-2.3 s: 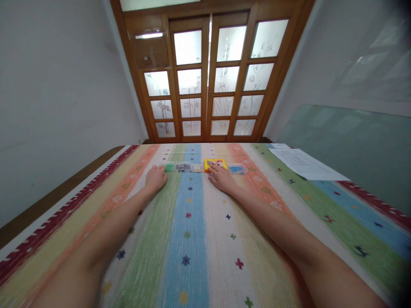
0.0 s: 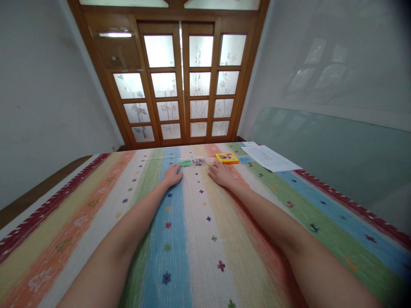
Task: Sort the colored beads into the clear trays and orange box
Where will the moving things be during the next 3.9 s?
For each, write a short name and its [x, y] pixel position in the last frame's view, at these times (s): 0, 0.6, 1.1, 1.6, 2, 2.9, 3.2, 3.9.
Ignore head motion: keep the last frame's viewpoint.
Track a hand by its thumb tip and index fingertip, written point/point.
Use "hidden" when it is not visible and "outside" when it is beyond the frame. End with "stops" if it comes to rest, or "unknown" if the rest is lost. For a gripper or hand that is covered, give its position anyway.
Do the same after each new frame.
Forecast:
left hand: [181, 174]/[180, 166] [184, 173]/[182, 166] [184, 174]/[182, 167] [184, 174]/[182, 166] [184, 175]/[182, 165] [183, 201]/[181, 183] stops
right hand: [210, 173]/[210, 167] [227, 167]/[229, 165] [234, 166]/[236, 164] [241, 163]/[244, 159] [239, 164]/[242, 160] [185, 201]/[186, 185] stops

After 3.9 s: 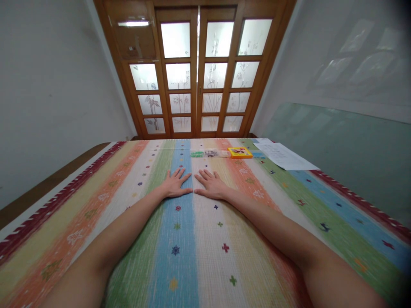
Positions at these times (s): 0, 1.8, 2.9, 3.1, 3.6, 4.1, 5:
yellow-orange box with cartoon lid: [240, 152] [238, 152] [224, 154] [221, 155] [219, 154] [210, 159] [208, 165]
clear plastic box for blue beads: [258, 155] hidden [242, 154] [240, 155] [236, 154] [229, 158] [225, 165]
small clear plastic box for yellow beads: [223, 153] [223, 153] [213, 162] [210, 163] [207, 162] [196, 165] [193, 170]
clear plastic box for dark beads: [211, 153] [211, 153] [201, 154] [201, 154] [199, 155] [189, 158] [172, 166]
clear plastic box of green beads: [197, 154] [197, 154] [189, 153] [189, 155] [187, 154] [173, 159] [158, 168]
left hand: [193, 190]/[191, 174] [188, 179]/[186, 170] [189, 161]/[186, 153] [187, 164]/[186, 155] [194, 164]/[193, 154] [188, 169]/[187, 159] [190, 177]/[195, 169]
right hand: [195, 191]/[195, 175] [241, 151]/[245, 150] [227, 155]/[230, 153] [223, 156]/[227, 154] [220, 154]/[224, 153] [211, 161]/[215, 156] [219, 170]/[218, 161]

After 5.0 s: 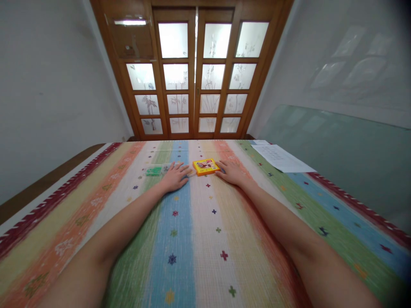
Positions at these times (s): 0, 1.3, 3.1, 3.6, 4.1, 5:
yellow-orange box with cartoon lid: [206, 167] [192, 164] stops
clear plastic box for blue beads: [223, 168] [211, 167] [180, 174] [178, 176] [180, 171] [210, 165]
small clear plastic box for yellow beads: [191, 172] [177, 165] hidden [175, 165] stops
clear plastic box for dark beads: [169, 169] [161, 164] stops
clear plastic box of green beads: [154, 170] [141, 170] stops
left hand: [188, 179]/[193, 171] [176, 173]/[178, 164] [177, 174]/[175, 160] [172, 174]/[180, 164] [178, 172]/[178, 159] [184, 189]/[186, 177]
right hand: [217, 172]/[216, 163] [214, 172]/[210, 163] [192, 170]/[189, 165] [189, 176]/[185, 171] [189, 172]/[186, 161] [214, 171]/[212, 161]

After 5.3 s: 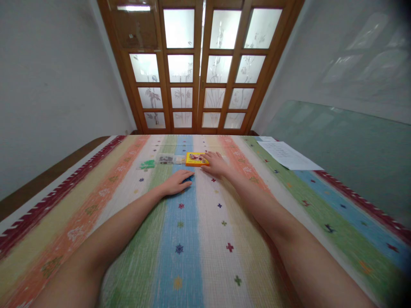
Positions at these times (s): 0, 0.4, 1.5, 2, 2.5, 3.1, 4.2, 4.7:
yellow-orange box with cartoon lid: [197, 158] [196, 159] [183, 157] [182, 158] [185, 155] [190, 152] [198, 157] [198, 157]
left hand: [191, 184]/[195, 176] [186, 173]/[190, 168] [171, 160]/[172, 154] [166, 160]/[169, 153] [176, 157]/[179, 149] [176, 159]/[178, 155] [166, 163]/[169, 162] [179, 164]/[176, 157]
right hand: [202, 167]/[201, 156] [198, 167]/[197, 155] [197, 162]/[190, 154] [200, 164]/[196, 165] [196, 160]/[193, 149] [196, 159]/[191, 150] [179, 164]/[178, 156] [181, 166]/[180, 161]

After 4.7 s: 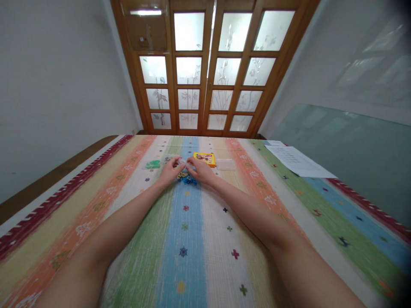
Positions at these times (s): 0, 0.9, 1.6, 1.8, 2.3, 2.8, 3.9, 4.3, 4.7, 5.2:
clear plastic box for dark beads: [170, 159] [170, 159] [170, 159] [170, 159] [170, 159] [170, 159] [166, 160] [176, 161] [182, 163] [182, 163]
left hand: [185, 165]/[182, 159] [187, 171]/[187, 157] [179, 170]/[188, 158] [184, 169]/[185, 154] [181, 160]/[183, 159] [167, 164]/[168, 158] [164, 162]/[163, 155] [178, 162]/[175, 152] [186, 165]/[180, 156] [186, 165]/[181, 156]
right hand: [187, 167]/[186, 163] [198, 162]/[195, 157] [200, 166]/[195, 161] [199, 164]/[194, 158] [189, 168]/[186, 159] [187, 164]/[185, 159] [169, 164]/[170, 156] [181, 164]/[180, 159] [189, 167]/[186, 163] [191, 166]/[190, 159]

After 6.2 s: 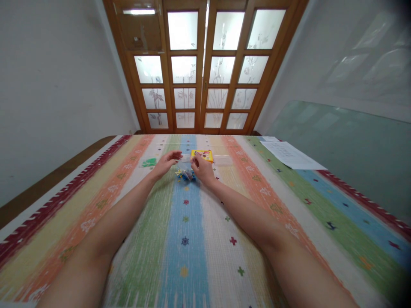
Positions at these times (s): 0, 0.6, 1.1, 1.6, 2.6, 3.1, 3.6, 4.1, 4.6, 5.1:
clear plastic box for dark beads: [184, 160] [184, 159] [186, 161] [182, 161] [178, 162] [168, 158] [170, 156] [171, 156] [171, 156] hidden
clear plastic box of green beads: [149, 163] [149, 163] [149, 163] [149, 163] [149, 163] [149, 163] [149, 163] [147, 159] [158, 154] [188, 161]
left hand: [176, 162]/[182, 153] [182, 169]/[185, 153] [179, 171]/[188, 157] [180, 164]/[181, 150] [180, 161]/[176, 156] [161, 158]/[157, 157] [162, 159]/[162, 157] [145, 165]/[144, 157] [154, 158]/[153, 150] [185, 165]/[182, 156]
right hand: [194, 163]/[192, 163] [195, 161]/[195, 161] [199, 160]/[195, 159] [189, 162]/[186, 156] [186, 168]/[180, 161] [188, 167]/[184, 161] [189, 166]/[186, 162] [188, 168]/[185, 164] [188, 167]/[185, 163] [189, 166]/[185, 160]

